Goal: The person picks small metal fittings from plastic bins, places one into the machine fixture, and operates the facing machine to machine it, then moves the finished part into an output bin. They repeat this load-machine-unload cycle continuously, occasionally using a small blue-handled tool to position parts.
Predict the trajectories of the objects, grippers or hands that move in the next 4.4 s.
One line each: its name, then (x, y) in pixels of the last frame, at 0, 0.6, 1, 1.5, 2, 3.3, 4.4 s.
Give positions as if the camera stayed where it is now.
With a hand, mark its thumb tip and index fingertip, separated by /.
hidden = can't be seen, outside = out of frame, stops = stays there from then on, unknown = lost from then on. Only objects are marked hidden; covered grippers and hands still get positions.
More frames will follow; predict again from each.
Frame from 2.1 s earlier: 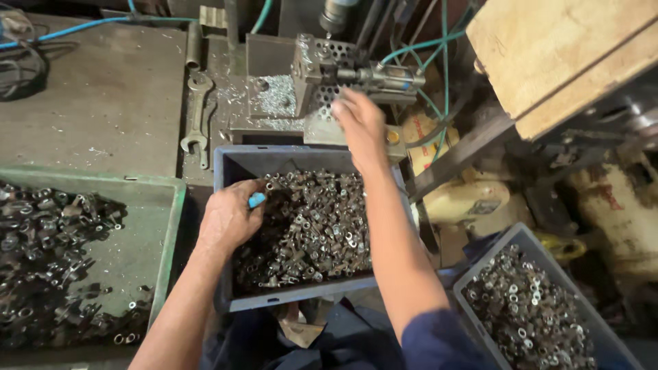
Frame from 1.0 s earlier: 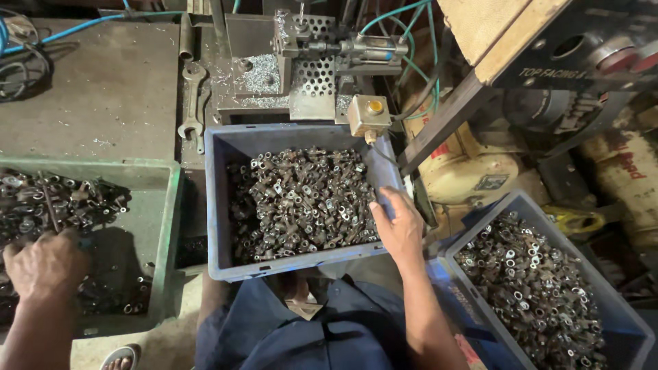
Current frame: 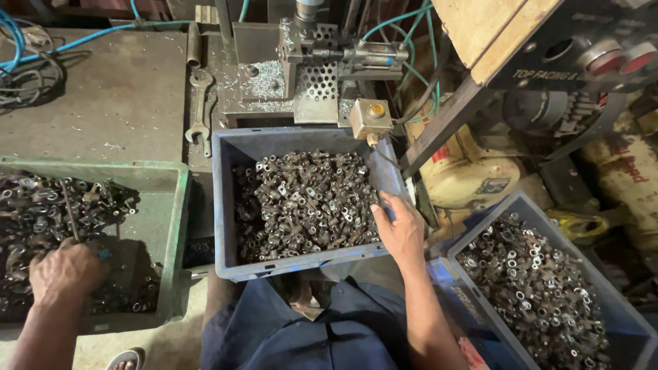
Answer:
blue-handled metal rod tool: (74, 226) (91, 230) (251, 228) (291, 199) (267, 204) (252, 86) (256, 185)
small metal fitting: hidden hidden (275, 218) (324, 218) (402, 196) (391, 193) (313, 62)
left hand: (104, 259)/(98, 254) (114, 257)/(108, 253) (262, 230)/(257, 217) (302, 234)/(303, 221) (265, 249)/(263, 203) (260, 96)/(260, 86) (255, 188)/(257, 170)
right hand: (376, 206)/(383, 193) (374, 210)/(381, 196) (307, 230)/(303, 206) (336, 218)/(332, 208) (412, 191)/(409, 190) (395, 202)/(396, 194) (324, 59)/(325, 59)

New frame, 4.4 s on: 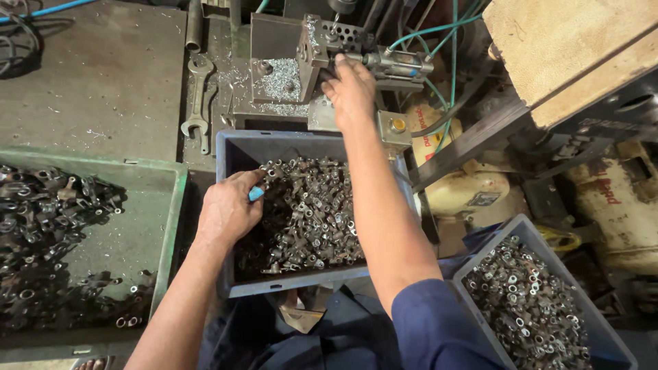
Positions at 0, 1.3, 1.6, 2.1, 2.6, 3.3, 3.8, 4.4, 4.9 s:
blue-handled metal rod tool: (259, 190) (100, 175) (82, 189) (58, 182) (27, 185) (278, 208) (267, 215) (273, 183) (318, 62)
small metal fitting: hidden hidden hidden hidden hidden (328, 231) (421, 207) (403, 209) (400, 211)
left hand: (258, 194)/(261, 174) (114, 202)/(110, 196) (105, 233)/(100, 229) (63, 223)/(71, 226) (57, 222)/(50, 229) (308, 240)/(306, 232) (270, 253)/(273, 219) (274, 192)/(273, 176) (296, 56)/(294, 56)
right hand: (340, 61)/(340, 60) (391, 221)/(404, 205) (387, 222)/(398, 208) (387, 223)/(397, 210) (386, 224)/(396, 210) (320, 233)/(313, 216) (408, 211)/(414, 195) (399, 216)/(401, 210) (395, 219)/(397, 213)

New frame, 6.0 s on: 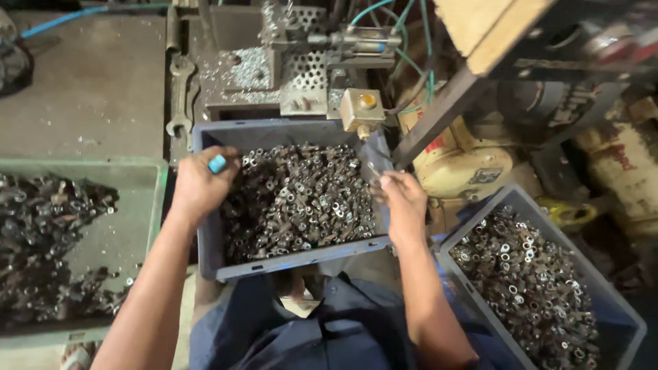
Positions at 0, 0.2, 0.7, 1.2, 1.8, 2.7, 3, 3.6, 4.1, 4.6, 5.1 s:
blue-handled metal rod tool: (222, 162) (233, 174) (243, 176) (243, 175) (164, 181) (8, 216) (7, 215) (281, 194) (254, 197) (247, 207) (246, 75)
small metal fitting: (375, 174) (329, 126) (305, 49) (292, 37) stops
small metal fitting: hidden hidden hidden hidden hidden hidden hidden (297, 224) (342, 207) (391, 188) (379, 188)
left hand: (237, 159)/(235, 148) (239, 173)/(238, 160) (243, 177)/(245, 162) (244, 177)/(245, 161) (172, 187)/(170, 163) (38, 240)/(36, 249) (24, 242)/(25, 247) (289, 223)/(286, 216) (263, 222)/(262, 210) (249, 220)/(244, 200) (243, 79)/(245, 68)
right hand: (383, 178)/(381, 173) (349, 133)/(342, 125) (319, 51)/(322, 52) (325, 81)/(332, 61) (358, 181)/(373, 158) (362, 204)/(369, 189) (362, 203)/(370, 188) (297, 240)/(294, 218) (340, 219)/(344, 198) (388, 196)/(396, 183) (381, 198)/(385, 190)

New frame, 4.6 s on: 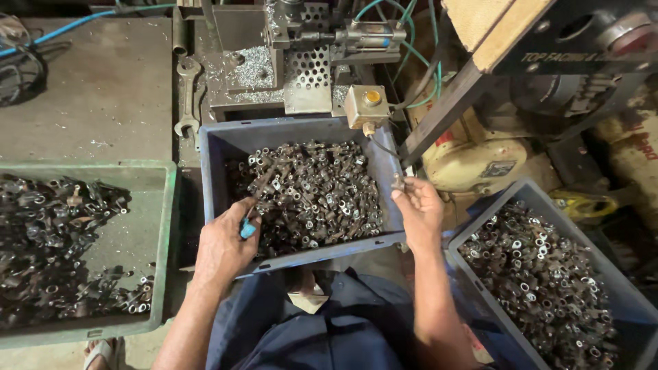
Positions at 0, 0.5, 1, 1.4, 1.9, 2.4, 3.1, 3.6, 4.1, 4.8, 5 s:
blue-handled metal rod tool: (254, 206) (249, 75) (291, 45) (294, 44) (267, 43) (302, 40) (245, 172) (250, 178) (251, 178) (205, 179) (135, 211)
small metal fitting: (399, 184) (393, 183) (391, 184) (389, 185) (386, 180) (380, 181) (335, 127) (303, 43) (295, 34) stops
left hand: (256, 219)/(251, 199) (247, 79)/(248, 68) (265, 42)/(261, 44) (272, 33)/(266, 37) (278, 58)/(268, 51) (279, 47)/(281, 40) (248, 175)/(245, 166) (250, 178)/(251, 166) (252, 178)/(252, 167) (210, 183)/(207, 168) (136, 224)/(137, 204)
right hand: (396, 192)/(404, 179) (389, 194)/(393, 186) (387, 198)/(389, 190) (388, 198)/(389, 191) (389, 187)/(390, 181) (384, 188)/(386, 180) (353, 134)/(348, 129) (319, 46)/(322, 47) (316, 52)/(318, 43) (370, 128)/(385, 103) (382, 184)/(395, 161)

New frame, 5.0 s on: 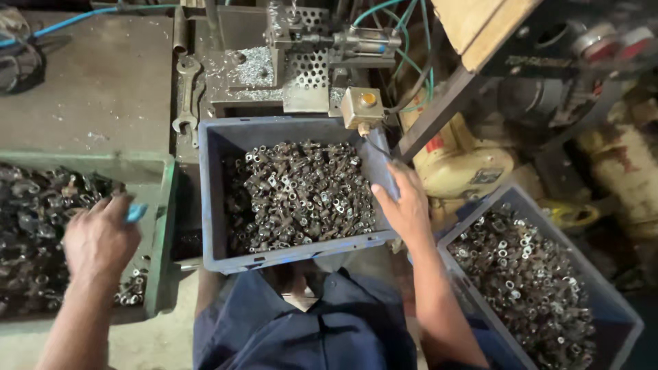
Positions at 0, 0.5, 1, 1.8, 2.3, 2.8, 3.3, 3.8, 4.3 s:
blue-handled metal rod tool: (130, 206) (102, 238) (95, 248) (252, 178) (242, 184) (249, 198) (246, 75) (293, 50) (294, 43)
small metal fitting: hidden hidden hidden (334, 202) (392, 184) (390, 180) (387, 177) stops
left hand: (130, 219)/(133, 199) (106, 270)/(105, 265) (110, 265)/(103, 261) (281, 210)/(277, 203) (246, 227)/(237, 177) (246, 217)/(249, 196) (245, 81)/(250, 69) (271, 43)/(269, 46) (271, 55)/(272, 50)
right hand: (376, 184)/(388, 163) (378, 193)/(387, 178) (379, 192)/(388, 178) (332, 211)/(332, 194) (385, 195)/(398, 181) (384, 189)/(390, 175) (382, 189)/(386, 181) (381, 194)/(385, 187) (381, 193)/(384, 186)

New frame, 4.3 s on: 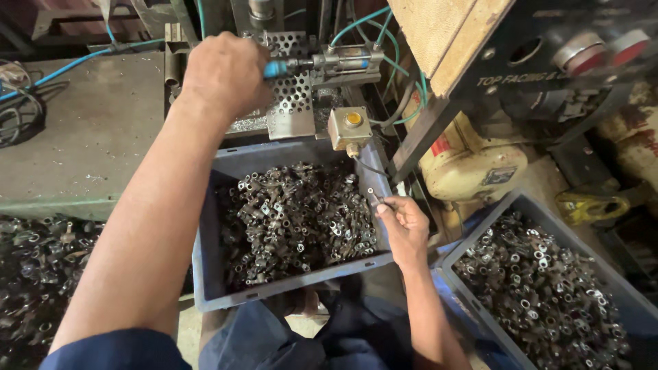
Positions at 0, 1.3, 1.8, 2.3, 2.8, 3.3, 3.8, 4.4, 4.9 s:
blue-handled metal rod tool: (273, 69) (241, 207) (238, 202) (108, 213) (92, 234) (78, 245) (149, 249) (270, 226) (281, 205)
small metal fitting: (376, 198) (285, 69) (271, 64) stops
small metal fitting: hidden hidden hidden hidden hidden hidden (179, 250) (290, 229) (299, 217)
left hand: (251, 83)/(252, 77) (240, 211)/(245, 191) (239, 203)/(239, 189) (122, 234)/(124, 221) (119, 269)/(114, 272) (105, 270)/(100, 280) (177, 248)/(170, 234) (283, 234)/(277, 227) (294, 222)/(297, 216)
right hand: (381, 209)/(383, 201) (297, 69)/(299, 66) (345, 124)/(360, 109) (372, 213)/(383, 195) (370, 215)/(380, 200) (369, 214)/(378, 200) (318, 237)/(317, 217) (292, 241)/(288, 223) (303, 230)/(300, 215)

